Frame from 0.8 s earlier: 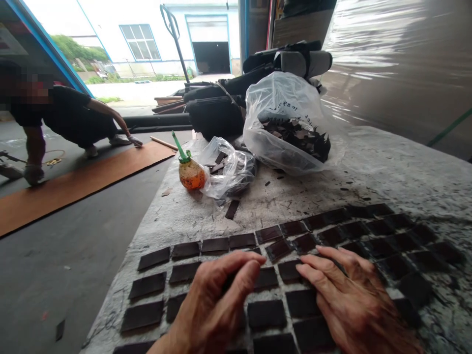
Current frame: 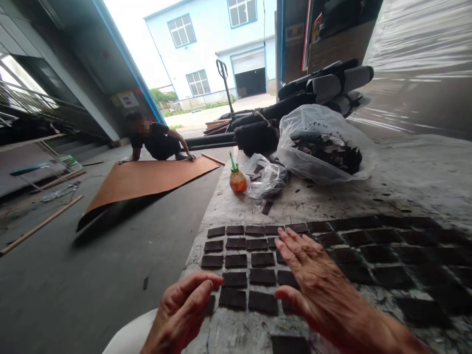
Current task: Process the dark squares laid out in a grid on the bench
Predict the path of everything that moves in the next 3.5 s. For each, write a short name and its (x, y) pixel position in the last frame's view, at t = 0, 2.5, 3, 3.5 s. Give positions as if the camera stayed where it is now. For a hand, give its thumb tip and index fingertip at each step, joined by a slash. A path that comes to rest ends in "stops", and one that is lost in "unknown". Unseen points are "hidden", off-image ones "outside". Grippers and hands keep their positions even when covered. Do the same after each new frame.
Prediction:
right hand: (274, 286)/(275, 244) (247, 319)/(255, 289) unknown

